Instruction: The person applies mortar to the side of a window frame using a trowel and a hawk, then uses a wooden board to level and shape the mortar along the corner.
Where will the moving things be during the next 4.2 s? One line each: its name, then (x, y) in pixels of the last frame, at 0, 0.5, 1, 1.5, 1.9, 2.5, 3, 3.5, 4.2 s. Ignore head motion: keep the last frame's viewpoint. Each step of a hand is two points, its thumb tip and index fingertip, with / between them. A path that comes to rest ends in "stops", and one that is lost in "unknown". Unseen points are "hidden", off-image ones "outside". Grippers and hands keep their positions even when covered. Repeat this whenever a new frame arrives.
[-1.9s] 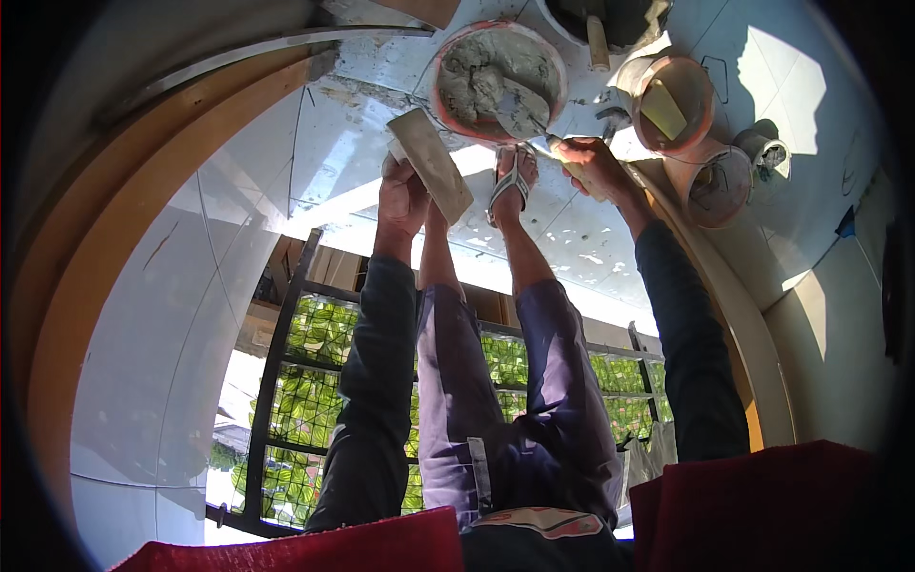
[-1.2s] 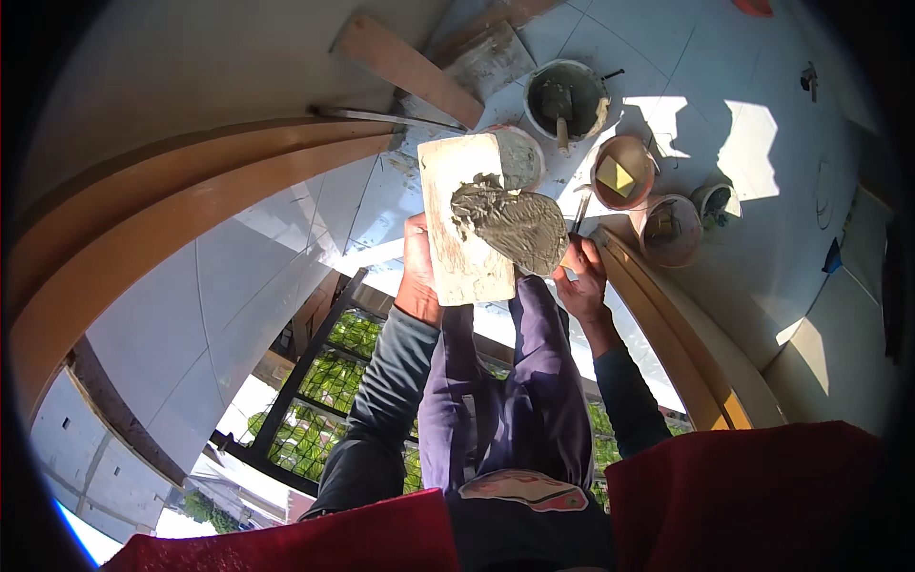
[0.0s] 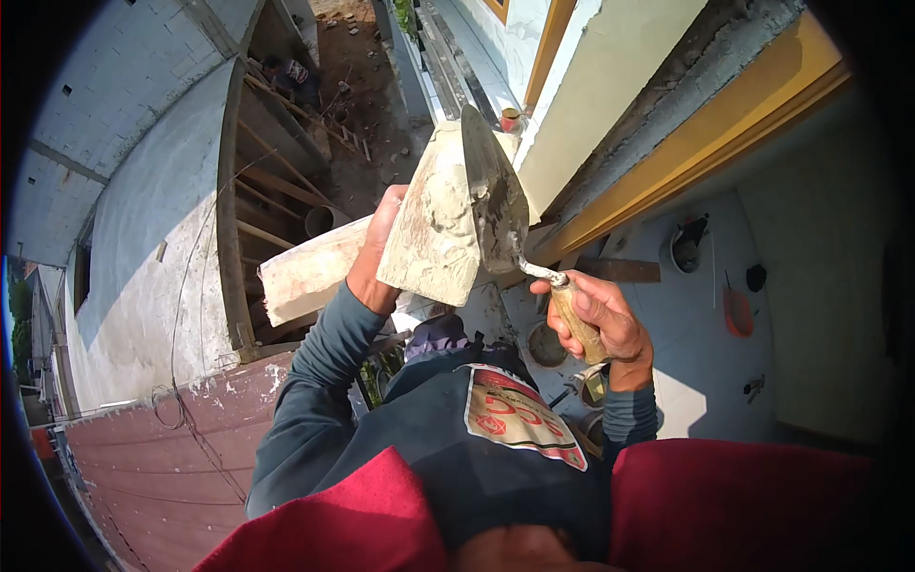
rectangular wooden mortar hawk: (437, 222) (370, 172) (352, 241) (341, 298) (325, 314) (330, 283) (402, 184) (442, 156) (475, 163)
steel trowel with wooden handle: (499, 214) (489, 84) (519, 202) (496, 344) (489, 344) (468, 305) (462, 199) (568, 282) (582, 318)
left hand: (412, 186)/(455, 175) (332, 137)/(360, 118) (317, 199)/(340, 175) (299, 273)/(319, 245) (287, 300)/(305, 269) (289, 267)/(312, 236) (373, 163)/(401, 151) (415, 136)/(463, 138) (455, 141)/(493, 139)
right hand: (584, 290)/(539, 287) (479, 199)/(490, 159) (508, 279)/(515, 248) (548, 356)/(532, 338) (537, 343)/(520, 332) (522, 326)/(511, 312) (527, 250)/(497, 258) (568, 389)/(562, 369) (542, 398)/(574, 370)

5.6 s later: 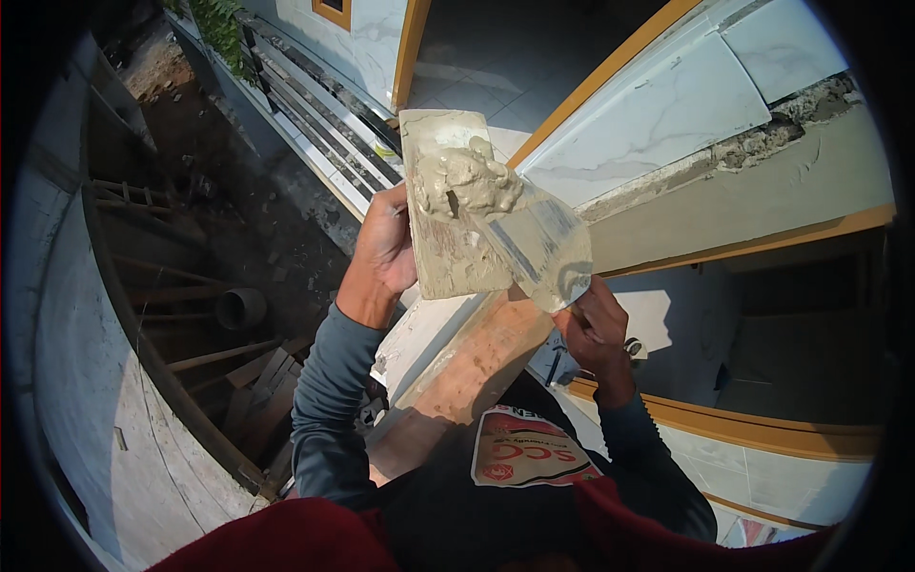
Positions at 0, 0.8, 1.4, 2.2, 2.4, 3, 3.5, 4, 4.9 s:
rectangular wooden mortar hawk: (453, 207) (405, 216) (382, 247) (350, 238) (382, 214) (408, 230) (409, 244) (405, 259) (342, 282)
steel trowel with wooden handle: (543, 250) (643, 158) (688, 173) (597, 192) (475, 224) (486, 236) (551, 149) (705, 166) (659, 182)
left hand: (422, 183)/(462, 171) (373, 204)/(409, 182) (350, 238)/(382, 217) (320, 233)/(349, 209) (348, 205)/(383, 188) (372, 204)/(406, 169) (379, 230)/(405, 197) (384, 247)/(409, 220) (317, 275)/(342, 253)
right hand: (559, 306)/(561, 282) (525, 215)/(574, 172) (597, 167)/(618, 154) (484, 251)/(506, 218) (487, 307)/(495, 281) (523, 274)/(522, 262) (555, 223)/(570, 202) (623, 162)/(626, 148) (580, 181)/(587, 168)

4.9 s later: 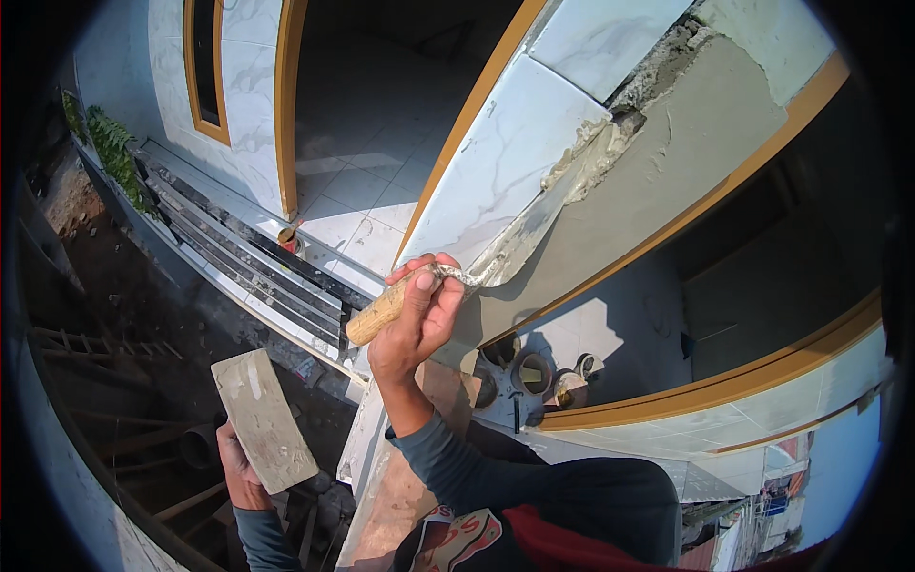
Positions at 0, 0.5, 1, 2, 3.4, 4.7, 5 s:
rectangular wooden mortar hawk: (265, 420) (275, 403) (309, 376) (337, 372) (353, 377) (363, 360) (368, 323)
steel trowel with wooden handle: (515, 243) (502, 254) (619, 166) (647, 127) (597, 106) hidden (598, 147)
left hand: (241, 420)/(256, 393) (253, 399)/(273, 375) (285, 367)/(305, 340) (314, 362)/(335, 339) (331, 368)/(350, 344) (338, 346)/(359, 324) (324, 310)/(372, 290)
right hand: (428, 278)/(436, 257) (394, 295)/(406, 271) (589, 370)/(606, 302) (801, 123)/(763, 101) (757, 35)/(700, 28) unknown

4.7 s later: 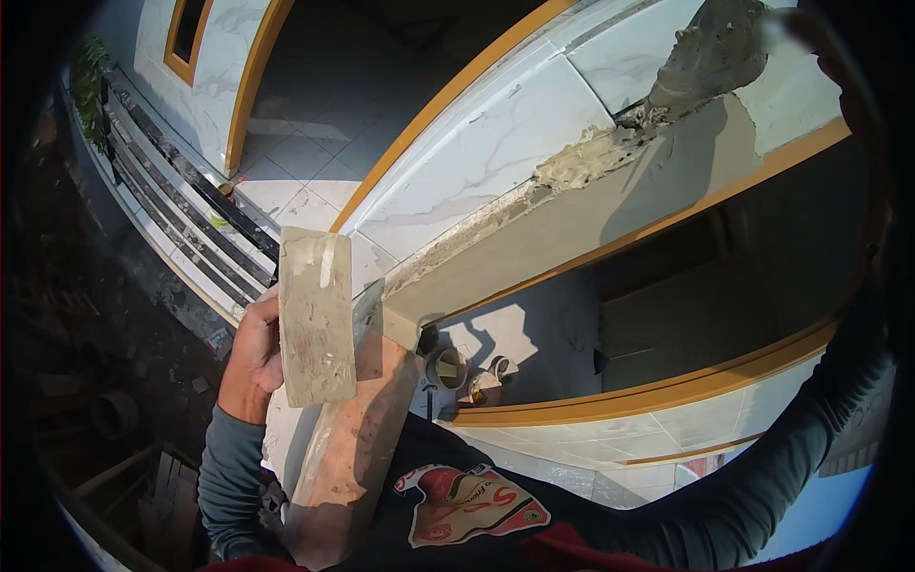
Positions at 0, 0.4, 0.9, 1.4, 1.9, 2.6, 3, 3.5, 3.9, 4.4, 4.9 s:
rectangular wooden mortar hawk: (317, 316) (348, 266) (285, 346) (292, 309) (231, 282) (355, 361) (343, 417) (349, 364) (353, 352) (306, 325) (231, 309)
steel trowel with wooden handle: hidden (633, 140) (337, 323) (386, 229) (437, 286) (455, 296) (437, 317) (430, 291) (377, 315) (406, 230) (369, 295)
left hand: (293, 297)/(317, 277) (305, 244)/(359, 232) (236, 317)/(285, 298) (250, 301)/(297, 272) (183, 284)/(227, 231) (309, 339)/(342, 285) (322, 352)/(346, 322) (309, 333)/(327, 275) (287, 330)/(305, 277) (281, 321)/(254, 247) (235, 395)/(196, 311)

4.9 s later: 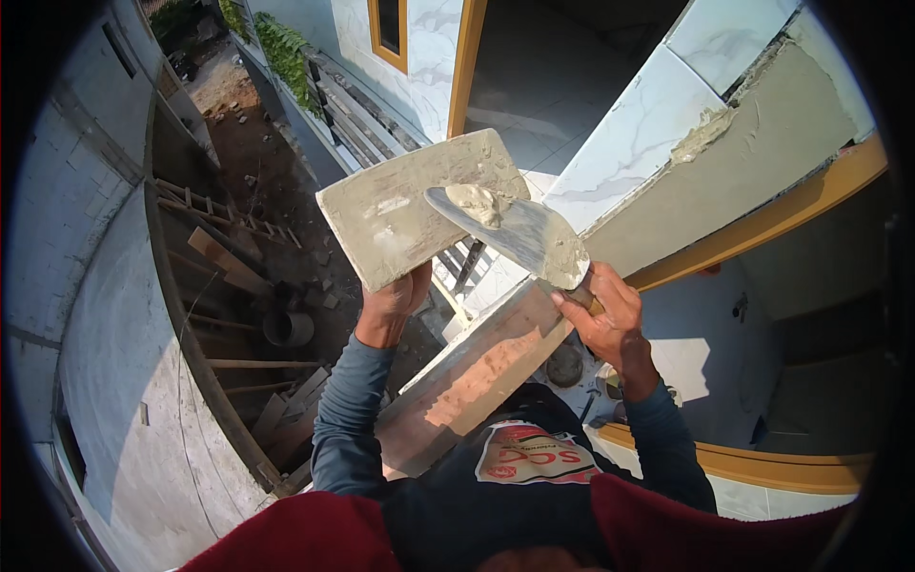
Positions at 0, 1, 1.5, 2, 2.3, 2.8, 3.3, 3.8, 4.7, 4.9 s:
rectangular wooden mortar hawk: (417, 209) (400, 194) (498, 287) (450, 244) (437, 279) (412, 222) (440, 211) (464, 244) (461, 247) (473, 268)
steel trowel with wooden handle: (529, 237) (533, 258) (515, 213) (539, 241) (503, 235) (556, 249) (558, 261) (580, 210) (570, 233) (595, 226)
left hand: (400, 262)/(393, 206) (386, 237)/(371, 185) (470, 284)/(484, 212) (414, 237)/(446, 199) (433, 258)/(443, 253) (374, 217)/(409, 197) (396, 211)/(437, 180) (421, 238)/(449, 174) (399, 249)/(450, 192) (432, 265)/(473, 180)
right hand: (562, 296)/(573, 271) (594, 291)/(597, 266) (574, 256)/(586, 236) (590, 301)/(596, 266) (598, 290)/(575, 306) (618, 311)/(605, 321) (624, 303)/(629, 282) (629, 270)/(637, 240) (604, 273)/(610, 247) (620, 268)/(631, 243)

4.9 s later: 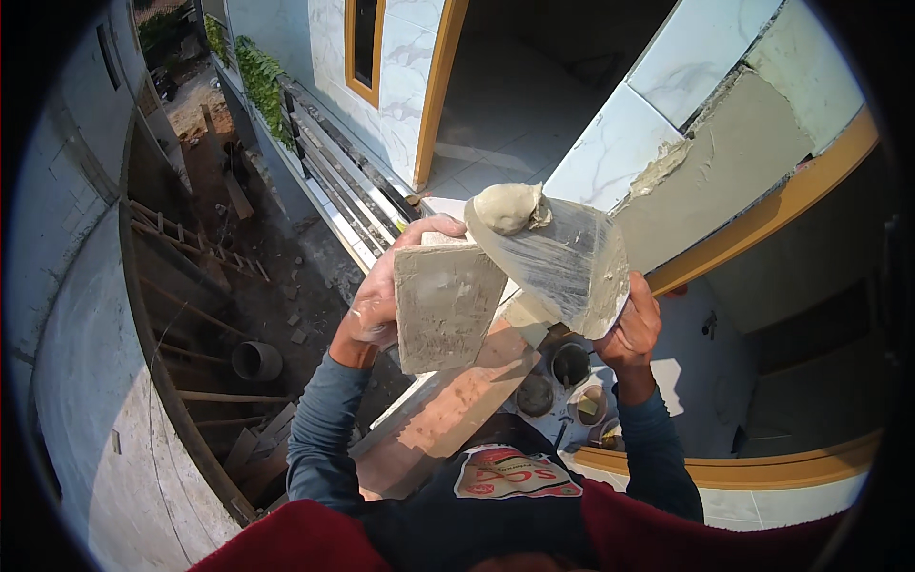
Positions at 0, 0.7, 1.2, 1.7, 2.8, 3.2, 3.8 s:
rectangular wooden mortar hawk: (448, 306) (417, 279) (421, 286) (398, 298) (493, 280) (490, 283) (467, 304)
steel trowel with wooden handle: (563, 260) (582, 242) (617, 206) (615, 181) (629, 250) (690, 139) (685, 134)
left hand: (410, 305)/(446, 219) (398, 274)/(412, 231) (407, 283)/(422, 243) (378, 296)/(395, 259) (481, 274)/(503, 235) (477, 277)/(501, 236) (451, 298)/(473, 259)
right hand: (588, 299)/(598, 275) (568, 310)/(592, 286) (585, 310)/(596, 289) (521, 232)/(534, 216) (501, 312)/(513, 271) (766, 244)/(772, 200) (768, 87)/(739, 79)

